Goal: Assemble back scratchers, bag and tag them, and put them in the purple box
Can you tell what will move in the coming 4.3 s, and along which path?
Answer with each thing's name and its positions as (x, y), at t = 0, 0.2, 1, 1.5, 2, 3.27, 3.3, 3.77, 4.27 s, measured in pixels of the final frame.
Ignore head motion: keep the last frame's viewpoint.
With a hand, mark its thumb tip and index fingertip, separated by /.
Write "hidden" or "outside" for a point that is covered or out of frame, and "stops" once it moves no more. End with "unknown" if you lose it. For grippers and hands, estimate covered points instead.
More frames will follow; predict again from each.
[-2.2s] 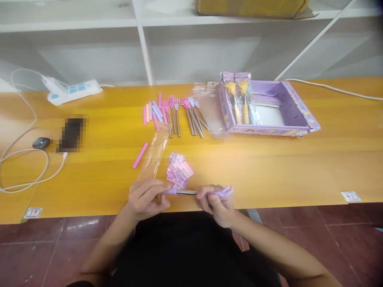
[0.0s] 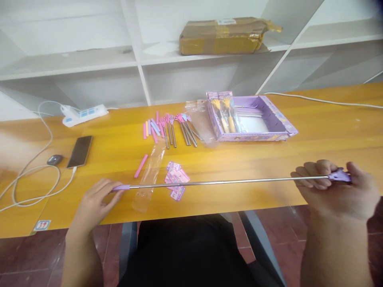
purple telescopic back scratcher: (230, 182) (232, 184) (217, 178) (192, 196) (192, 190) (211, 183) (214, 183) (218, 183) (208, 178)
left hand: (120, 190)/(124, 187) (117, 192)/(120, 190) (113, 194)/(119, 191) (170, 200)/(179, 197) (174, 195)/(183, 191) (108, 190)/(115, 190) (108, 189)/(115, 190) (110, 187)/(118, 185) (131, 188)/(139, 186)
right hand: (346, 165)/(326, 177) (354, 168)/(333, 179) unknown

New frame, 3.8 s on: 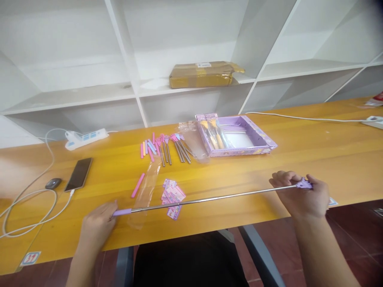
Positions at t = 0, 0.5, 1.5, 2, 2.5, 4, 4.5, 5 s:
purple telescopic back scratcher: (212, 199) (204, 194) (186, 206) (191, 192) (214, 195) (171, 190) (178, 196) (166, 178)
clear plastic bag: (193, 140) (193, 140) (193, 140) (193, 140) (193, 140) (193, 140) (194, 141) (189, 164)
left hand: (109, 209)/(117, 206) (129, 209)/(137, 206) (165, 209)/(164, 216) (122, 205)/(125, 210) (108, 206)/(113, 210) (160, 200)/(155, 210) (166, 204)/(162, 211) (162, 203)/(169, 198)

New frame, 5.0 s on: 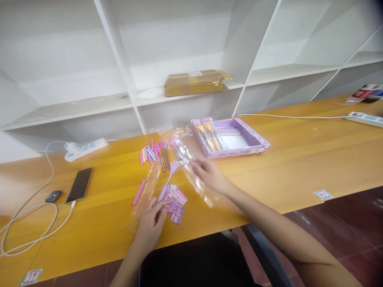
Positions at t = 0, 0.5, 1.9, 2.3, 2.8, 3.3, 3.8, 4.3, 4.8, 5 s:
purple telescopic back scratcher: (168, 183) (179, 186) (184, 209) (184, 210) (172, 205) (164, 212) (164, 210) (159, 207) (156, 200) (152, 199)
clear plastic bag: (189, 167) (171, 196) (128, 192) (131, 189) (123, 198) (142, 208) (144, 198) (147, 198) (152, 195) (151, 196)
left hand: (165, 207)/(172, 202) (182, 215)/(183, 222) (145, 199)/(147, 202) (157, 207)/(157, 204) (150, 202)/(151, 203) (171, 215)/(168, 216) (166, 211)/(165, 212) (171, 210)/(173, 213) (178, 215)/(180, 217) (172, 211)/(174, 213)
right hand: (191, 162)/(189, 167) (177, 192)/(172, 198) (192, 210)/(191, 220) (191, 213)/(190, 221) (192, 209)/(186, 212) (190, 217)/(180, 214) (192, 217)/(185, 221) (190, 222)/(190, 221) (191, 230)/(194, 219) (191, 233)/(186, 222)

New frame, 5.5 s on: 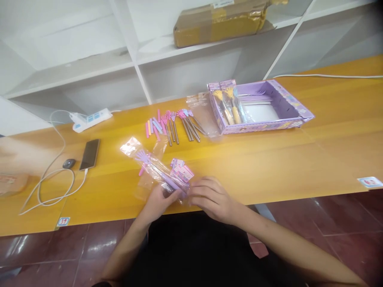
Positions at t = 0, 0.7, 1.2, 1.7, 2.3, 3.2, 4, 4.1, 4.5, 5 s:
purple telescopic back scratcher: (160, 174) (163, 173) (163, 176) (168, 177) (169, 179) (192, 184) (182, 208) (182, 209) (182, 210) (180, 213)
clear plastic bag: (158, 171) (159, 168) (156, 170) (161, 171) (161, 174) (191, 183) (183, 208) (183, 208) (183, 210) (181, 211)
pink and purple header card: hidden hidden hidden hidden hidden (183, 172) (183, 172) (185, 171) (185, 171) (172, 176)
left hand: (181, 189)/(182, 188) (185, 195)/(186, 192) (184, 197)/(185, 195) (185, 197)/(188, 197) (187, 197)/(186, 205) (188, 208)/(187, 214) (167, 169)/(165, 161) (166, 168)/(165, 164) (163, 164)/(161, 165) (162, 166)/(163, 164)
right hand: (195, 200)/(189, 200) (187, 195)/(187, 184) (187, 190)/(191, 194) (187, 189)/(195, 195) (189, 186)/(194, 193) (195, 195)/(194, 196) (190, 179)/(192, 181) (188, 176)/(193, 172) (189, 174)/(193, 175) (187, 178)/(183, 181)

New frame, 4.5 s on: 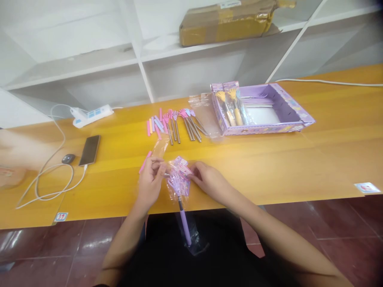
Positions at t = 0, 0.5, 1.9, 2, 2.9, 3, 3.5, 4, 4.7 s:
purple telescopic back scratcher: (182, 209) (180, 212) hidden hidden (187, 203) stops
clear plastic bag: (183, 209) (181, 210) hidden hidden (186, 199) stops
pink and purple header card: (185, 171) (173, 175) (185, 139) (188, 140) (175, 152) (176, 152) (175, 151) (174, 156) (174, 162)
right hand: (190, 174)/(193, 175) (188, 177)/(183, 180) (184, 145)/(190, 147) (186, 146)/(192, 148) (184, 152)/(185, 153) (184, 153)/(187, 155) (181, 152)/(185, 153) (183, 154)/(174, 152) (183, 159)/(175, 160)

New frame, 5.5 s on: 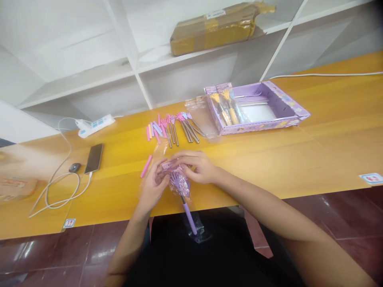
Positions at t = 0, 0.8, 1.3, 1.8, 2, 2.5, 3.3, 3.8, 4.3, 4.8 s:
purple telescopic back scratcher: (185, 203) (184, 204) (184, 205) (184, 207) (184, 208) (185, 208) (184, 211) (247, 96) (235, 108) (236, 110)
clear plastic bag: (184, 201) (184, 202) (183, 203) (183, 205) (184, 205) (185, 206) (183, 208) (246, 88) (234, 106) (234, 107)
pink and purple header card: (169, 164) (170, 167) (169, 166) (169, 167) (169, 168) (171, 170) (169, 177) (240, 45) (221, 87) (223, 89)
left hand: (170, 174)/(167, 159) (164, 169)/(168, 165) (166, 169)/(170, 164) (167, 171)/(169, 165) (167, 171)/(169, 165) (169, 171)/(172, 167) (163, 182)/(168, 171) (170, 186)/(173, 172) (162, 182)/(166, 175) (163, 183)/(168, 177)
right hand: (183, 166)/(172, 170) (184, 172)/(172, 174) (184, 176)/(173, 178) (183, 177)/(172, 178) (183, 176)/(175, 179) (187, 175)/(186, 178) (187, 224)/(188, 218) (245, 99)/(250, 99) (230, 104)/(232, 105) (226, 108)/(238, 103)

